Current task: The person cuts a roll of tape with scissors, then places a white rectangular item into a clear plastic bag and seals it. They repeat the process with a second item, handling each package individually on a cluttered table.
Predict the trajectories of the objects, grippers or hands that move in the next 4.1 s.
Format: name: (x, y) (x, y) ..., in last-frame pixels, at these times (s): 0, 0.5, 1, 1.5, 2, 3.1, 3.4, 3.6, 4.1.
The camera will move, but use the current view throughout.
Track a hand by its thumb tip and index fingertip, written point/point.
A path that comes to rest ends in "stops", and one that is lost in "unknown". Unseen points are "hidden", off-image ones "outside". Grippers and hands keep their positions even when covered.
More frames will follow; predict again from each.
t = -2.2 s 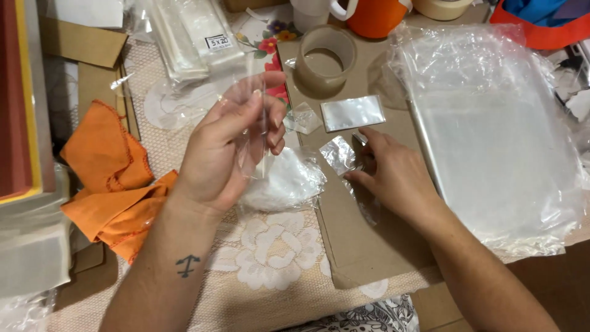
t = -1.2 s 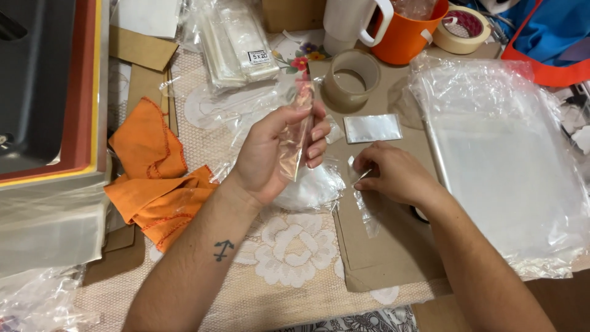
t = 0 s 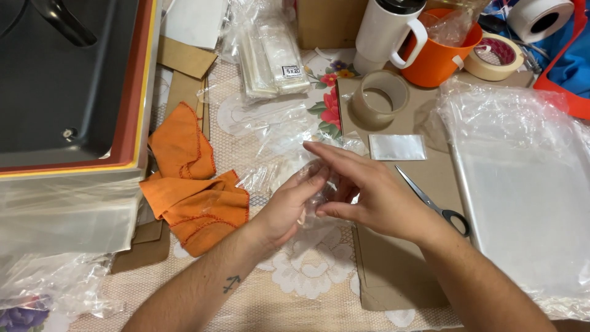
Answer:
bunch of clear plastic strips: (312, 198) (311, 151) (316, 158) (301, 162) (293, 153) (298, 165) (297, 162) (289, 151) (240, 130)
single clear plastic strip: (323, 198) (349, 166) (329, 158) hidden hidden hidden hidden hidden hidden
left hand: (326, 172)/(339, 159) (326, 135)/(328, 122) (315, 116)/(344, 128) (306, 124)/(336, 127) (291, 117)/(316, 111) (295, 123)/(324, 116) (295, 122)/(315, 106) (278, 112)/(302, 104) (230, 89)/(234, 50)
right hand: (319, 216)/(306, 146) (355, 188)/(367, 113) (336, 203)/(329, 107) (312, 167)/(355, 84) (320, 162)/(316, 134) (317, 175)/(306, 166) (306, 178)/(302, 172) (309, 179)/(304, 172) (314, 201)/(309, 168)

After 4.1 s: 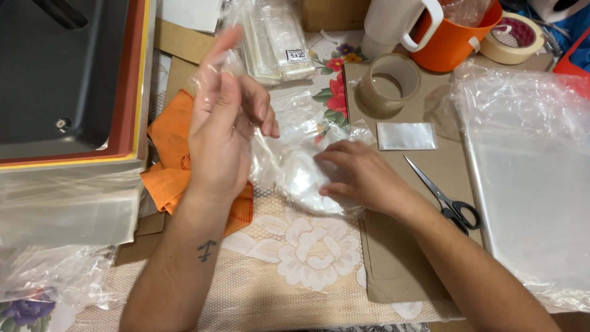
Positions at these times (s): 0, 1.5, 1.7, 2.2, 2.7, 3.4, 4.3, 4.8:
bunch of clear plastic strips: (244, 120) (269, 157) (281, 159) (259, 143) (255, 143) (279, 149) (287, 150) (292, 147)
small clear plastic scrap: (360, 135) (354, 126) (351, 123) (361, 109) (354, 118) stops
left hand: (233, 75)/(236, 31) (313, 135)/(303, 134) (288, 95)/(316, 119) (270, 92)/(280, 100) (270, 93)/(278, 96) (300, 111)/(291, 102) (284, 93)/(319, 99) (265, 84)/(309, 97)
right hand: (321, 193)/(316, 159) (348, 121)/(348, 113) (369, 112)/(353, 106) (349, 118)/(361, 96) (313, 164)/(314, 163) (341, 152)/(331, 150) (342, 120)/(356, 118) (304, 174)/(307, 104)

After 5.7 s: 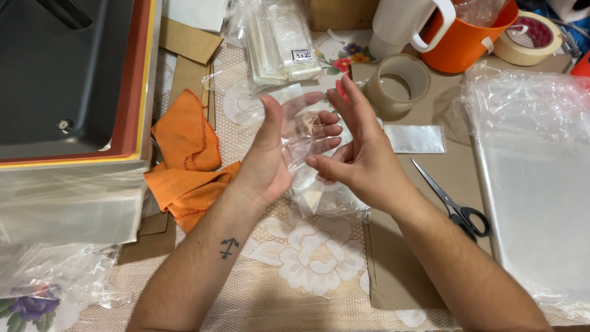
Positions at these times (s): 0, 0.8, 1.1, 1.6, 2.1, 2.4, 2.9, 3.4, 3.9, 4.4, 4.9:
bunch of clear plastic strips: (302, 152) (289, 148) (285, 145) (274, 129) (239, 113) (215, 107) (230, 112) (245, 114) (312, 169) (333, 155) (322, 150)
small clear plastic scrap: (359, 121) (359, 121) (359, 121) (359, 121) (359, 121) (359, 121) (353, 131) (361, 123) stops
left hand: (264, 101)/(323, 99) (279, 94)/(307, 80) (271, 88)/(301, 73) (279, 95)/(279, 66) (228, 76)/(246, 77) (204, 63)/(223, 66) (242, 75)/(245, 78) (268, 92)/(269, 85) (366, 246)/(376, 149) (315, 156)/(320, 160) (301, 130)/(313, 137)
right hand: (311, 162)/(346, 75) (297, 187)/(315, 100) (295, 190)/(301, 105) (301, 173)/(299, 166) (322, 162)/(318, 160) (341, 176)/(338, 155) (352, 121)/(348, 122) (312, 171)/(315, 146) (394, 167)/(395, 142) (381, 188)/(385, 151) (353, 178)/(393, 115)

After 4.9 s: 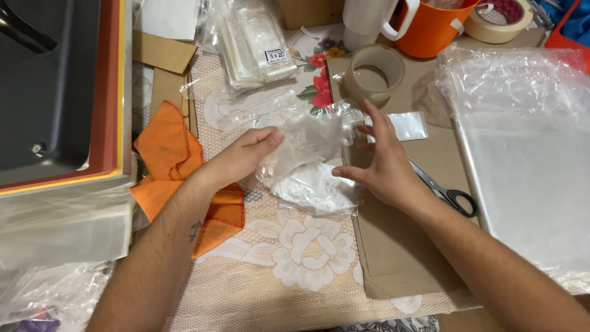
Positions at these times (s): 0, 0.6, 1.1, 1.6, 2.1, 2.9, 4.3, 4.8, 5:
bunch of clear plastic strips: (302, 148) (316, 170) (319, 147) (310, 139) (290, 133) (292, 134) (308, 153) (307, 153) (308, 158)
crumpled pile of clear plastic bags: (316, 187) (330, 187) (311, 190) (307, 191) (315, 194) (314, 190) (304, 182) (301, 191) (301, 191)
small stack of clear rectangular bags: hidden hidden hidden hidden hidden (389, 118) (399, 125) stops
left hand: (279, 130)/(293, 135) (310, 224)/(322, 173) (288, 155)/(300, 155) (281, 144)/(286, 154) (267, 133)/(275, 146) (266, 141)/(275, 148) (292, 163)/(298, 164) (282, 148)/(284, 170) (278, 146)/(282, 167)
right hand: (333, 172)/(367, 106) (351, 222)/(347, 145) (337, 179)/(327, 173) (300, 175)/(303, 170) (307, 180)/(296, 177) (406, 115)/(409, 102) (327, 177)/(315, 171) (330, 148)/(335, 163) (338, 169)/(342, 152)

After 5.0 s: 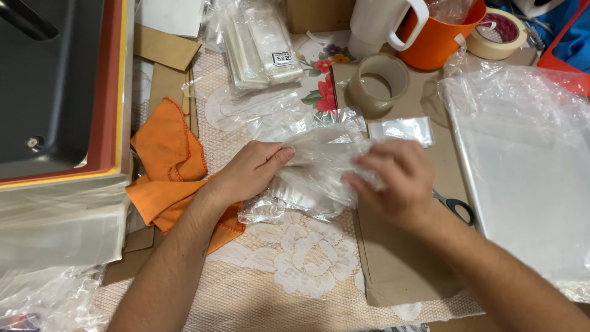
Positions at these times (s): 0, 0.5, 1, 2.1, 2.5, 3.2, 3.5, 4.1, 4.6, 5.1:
bunch of clear plastic strips: (318, 161) (311, 143) (316, 140) (316, 180) (323, 175) (300, 131) (378, 133) outside outside (573, 193)
crumpled pile of clear plastic bags: (309, 194) (309, 194) (325, 176) (322, 194) (326, 190) (310, 163) (370, 163) hidden hidden hidden
large clear plastic wrapper bag: (514, 86) (514, 86) (514, 86) (514, 86) (514, 86) (514, 86) (514, 86) (529, 99) (501, 89) (498, 74)
left hand: (287, 148)/(288, 169) (303, 175)/(297, 167) (295, 157)/(298, 154) (263, 243)/(303, 182) (293, 199)/(316, 173) (293, 158)/(289, 138) (362, 170)/(363, 144) outside (559, 117)/(571, 112) (501, 148)/(537, 127)
right hand: (350, 174)/(355, 156) (319, 151)/(319, 146) (320, 203)/(314, 188) (334, 232)/(335, 172) (328, 210)/(324, 180) (351, 186)/(336, 119) (358, 148)/(354, 128) outside outside outside/(580, 128)

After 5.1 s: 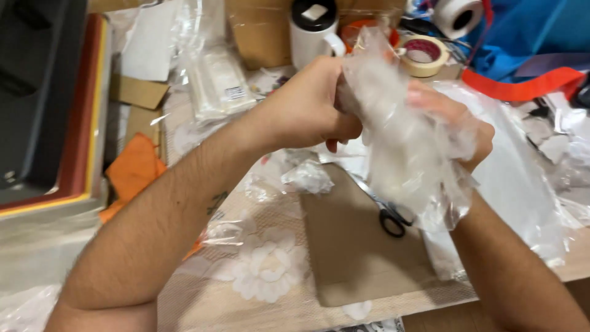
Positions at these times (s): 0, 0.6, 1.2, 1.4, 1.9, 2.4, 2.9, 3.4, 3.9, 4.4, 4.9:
bunch of clear plastic strips: (415, 161) (393, 119) (281, 165) (288, 163) (293, 157) (207, 102) (175, 99) (161, 146) (141, 134) (163, 143) (163, 136)
large clear plastic wrapper bag: (369, 74) (275, 77) (249, 122) (261, 126) (268, 129) (200, 88) (174, 84) (179, 128) (157, 107) (175, 118) (177, 113)
small clear plastic scrap: (309, 175) (309, 175) (309, 175) (309, 175) (309, 175) (309, 175) (309, 175) (309, 175) (309, 175) (309, 175) (279, 157)
left hand: (351, 131)/(371, 111) (238, 109)/(273, 51) (271, 159)/(296, 102) (284, 141)/(288, 123) (261, 150)/(290, 105) (245, 156)/(275, 106) (207, 140)/(234, 113) (126, 112)/(169, 52) (43, 94)/(13, 90) (107, 116)/(134, 59) (113, 117)/(141, 57)
right hand: (433, 182)/(417, 109) (125, 19)/outside (300, 137)/(288, 120) (285, 142)/(277, 122) (317, 140)/(299, 130) (279, 135)/(263, 131) (226, 126)/(215, 129) (179, 134)/(187, 138) (165, 176)/(163, 180) (259, 167)/(263, 165) (293, 169)/(289, 157)

